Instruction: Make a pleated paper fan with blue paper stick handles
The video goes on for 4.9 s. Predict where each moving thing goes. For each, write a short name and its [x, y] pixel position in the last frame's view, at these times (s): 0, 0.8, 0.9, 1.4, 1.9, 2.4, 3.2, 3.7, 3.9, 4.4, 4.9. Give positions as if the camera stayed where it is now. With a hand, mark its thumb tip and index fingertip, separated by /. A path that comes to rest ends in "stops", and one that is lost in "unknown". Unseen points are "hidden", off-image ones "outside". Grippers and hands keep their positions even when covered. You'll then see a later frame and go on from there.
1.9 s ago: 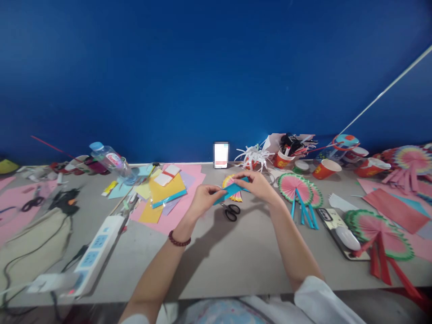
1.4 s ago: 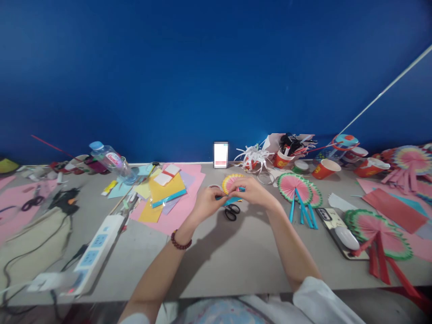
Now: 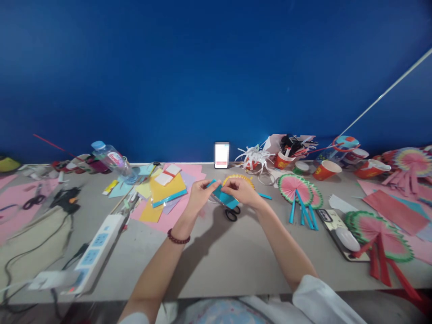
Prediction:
blue paper strip: [225, 197] [226, 204] [223, 204] [222, 199] [209, 188] [223, 181] [222, 183] [225, 188] [225, 189] [215, 214] [217, 205]
left hand: [221, 183]/[216, 191] [219, 182]/[217, 182] [220, 184]/[218, 184] [212, 177]/[209, 181] [196, 170]/[193, 173] [213, 182]/[209, 181] [207, 183]/[211, 177] [207, 189]/[208, 191] [205, 193]/[206, 195] [222, 196]/[228, 199] [230, 197]/[232, 203]
right hand: [221, 189]/[224, 193] [220, 190]/[222, 194] [220, 191]/[220, 195] [218, 189]/[221, 196] [220, 189]/[223, 195] [234, 177]/[234, 177] [243, 183]/[237, 179] [251, 187]/[247, 188] [251, 187]/[248, 191] [237, 202]/[235, 208] [231, 196]/[227, 191]

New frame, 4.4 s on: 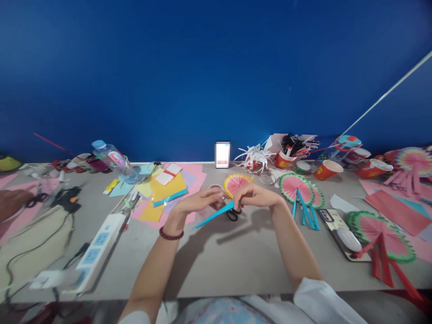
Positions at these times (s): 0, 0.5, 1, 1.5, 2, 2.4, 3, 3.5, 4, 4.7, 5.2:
blue paper strip: [216, 214] [218, 205] [220, 198] [220, 198] [220, 198] [221, 198] [223, 196] [226, 195] [226, 195] [227, 195] [229, 191]
left hand: [223, 196]/[229, 198] [232, 197]/[233, 203] [230, 193]/[230, 197] [230, 192]/[228, 198] [231, 193]/[227, 200] [232, 194]/[226, 201] [233, 194]/[229, 201] [229, 195]/[228, 201] [231, 196]/[228, 202] [231, 195]/[229, 202] [228, 194]/[226, 200]
right hand: [238, 202]/[236, 207] [232, 196]/[228, 191] [235, 183]/[229, 187] [231, 186]/[231, 192] [231, 187]/[231, 193] [231, 186]/[231, 193] [226, 191]/[228, 193] [229, 188]/[233, 193] [230, 188]/[234, 192] [228, 189]/[230, 192] [234, 183]/[236, 189]

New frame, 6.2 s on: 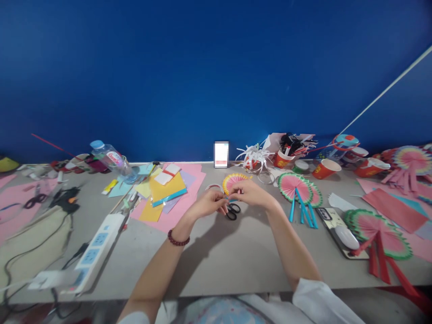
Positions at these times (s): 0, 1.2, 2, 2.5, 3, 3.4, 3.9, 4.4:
blue paper strip: [229, 198] [229, 199] [225, 188] [224, 201] [224, 203] [216, 193] [217, 201] [212, 192]
left hand: [234, 201]/[230, 207] [227, 197]/[223, 206] [220, 181]/[217, 182] [217, 180]/[215, 185] [217, 179]/[216, 184] [204, 173]/[204, 180] [209, 175]/[208, 180] [198, 171]/[199, 175]
right hand: [229, 197]/[231, 201] [230, 196]/[234, 199] [224, 184]/[223, 188] [220, 192]/[223, 195] [218, 189]/[220, 195] [215, 189]/[215, 196] stops

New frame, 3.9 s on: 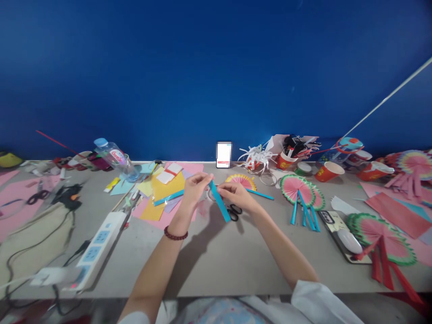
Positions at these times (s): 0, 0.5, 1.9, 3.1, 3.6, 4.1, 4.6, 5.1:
blue paper strip: [220, 202] [215, 192] [224, 183] [226, 183] [227, 184] [226, 186] [227, 197] [226, 199]
left hand: [212, 175]/[211, 180] [202, 171]/[202, 175] [218, 183]/[220, 180] [219, 184]/[222, 179] [221, 185]/[222, 181] [219, 189]/[220, 187] [228, 197]/[232, 200] [232, 202]/[231, 207]
right hand: [218, 190]/[216, 195] [217, 190]/[215, 196] [231, 186]/[228, 188] [234, 182]/[229, 180] [235, 184]/[231, 180] [241, 186]/[237, 185] [234, 199]/[228, 197] [233, 197]/[227, 196]

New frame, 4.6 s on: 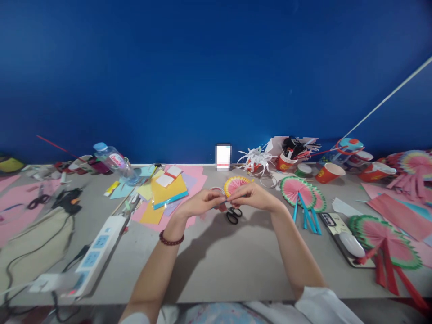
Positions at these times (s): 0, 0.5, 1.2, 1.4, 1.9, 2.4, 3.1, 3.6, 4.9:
left hand: [226, 201]/[231, 204] [231, 205]/[230, 211] [228, 204]/[224, 211] [227, 203]/[224, 211] [231, 199]/[228, 206] [233, 200]/[228, 204] [232, 196]/[228, 201] [234, 198]/[232, 199] [230, 200]/[229, 204]
right hand: [233, 202]/[227, 201] [232, 201]/[226, 199] [232, 196]/[229, 198] [232, 196]/[228, 198] [228, 197]/[223, 192] [234, 187]/[231, 193] [232, 191]/[233, 194] stops

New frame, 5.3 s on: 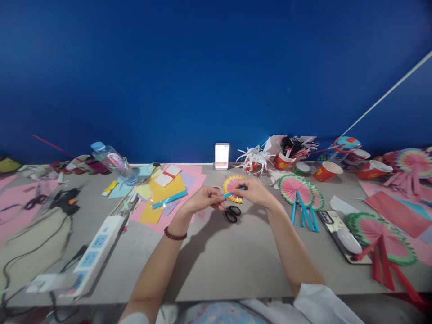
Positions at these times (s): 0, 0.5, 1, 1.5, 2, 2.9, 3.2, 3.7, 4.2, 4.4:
blue paper strip: [227, 195] [227, 195] [227, 195] [227, 195] [226, 194] [226, 195] [227, 195] [228, 192] [231, 197] [237, 209]
left hand: [227, 198]/[225, 204] [230, 197]/[227, 202] [224, 195]/[224, 203] [228, 196]/[225, 202] [228, 194]/[225, 200] [222, 190]/[224, 199] [228, 195]/[224, 203] [220, 188]/[220, 193] [212, 186]/[217, 182] [207, 202]/[213, 199]
right hand: [231, 191]/[233, 195] [227, 194]/[228, 197] [230, 191]/[234, 196] [231, 192]/[233, 197] [228, 192]/[229, 199] [230, 193]/[231, 200] [228, 194]/[230, 200] [231, 192]/[229, 196] [237, 201]/[235, 204] [241, 211]/[240, 214]

